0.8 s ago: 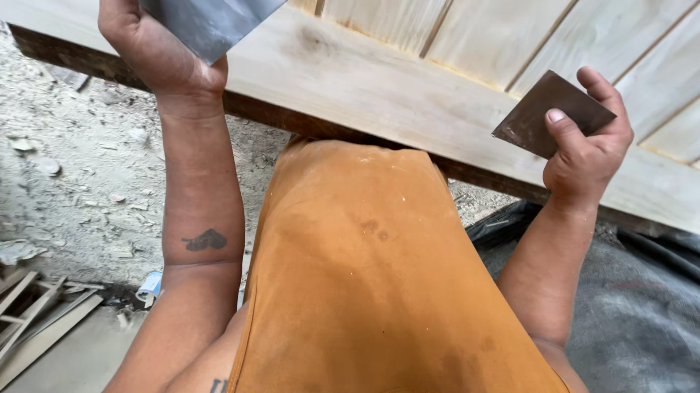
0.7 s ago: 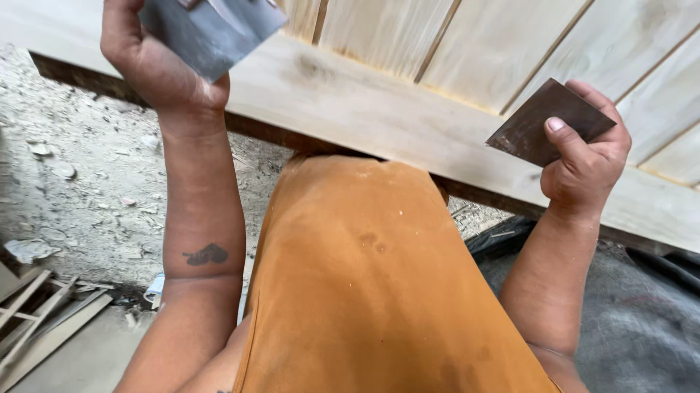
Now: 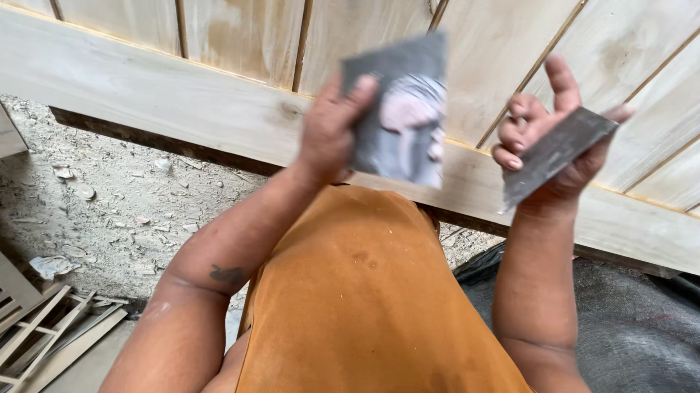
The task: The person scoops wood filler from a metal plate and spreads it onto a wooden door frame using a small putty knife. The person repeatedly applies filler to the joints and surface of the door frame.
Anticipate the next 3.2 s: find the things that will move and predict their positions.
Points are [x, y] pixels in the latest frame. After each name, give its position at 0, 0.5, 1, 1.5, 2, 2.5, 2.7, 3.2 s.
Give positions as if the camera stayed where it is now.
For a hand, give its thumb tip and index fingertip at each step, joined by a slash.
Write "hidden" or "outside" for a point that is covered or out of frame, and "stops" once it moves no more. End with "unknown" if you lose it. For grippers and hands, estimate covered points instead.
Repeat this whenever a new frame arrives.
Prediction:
large metal plate with wood filler: [396, 109] [419, 139] [390, 125] outside outside outside outside outside
small flat metal putty knife: [558, 156] [498, 170] [410, 191] outside hidden hidden outside hidden
left hand: [365, 80]/[382, 62] [373, 110]/[405, 93] [353, 119]/[394, 96] outside outside outside outside outside
right hand: [633, 114]/[555, 62] [487, 134]/[486, 118] [423, 186]/[417, 186] outside unknown

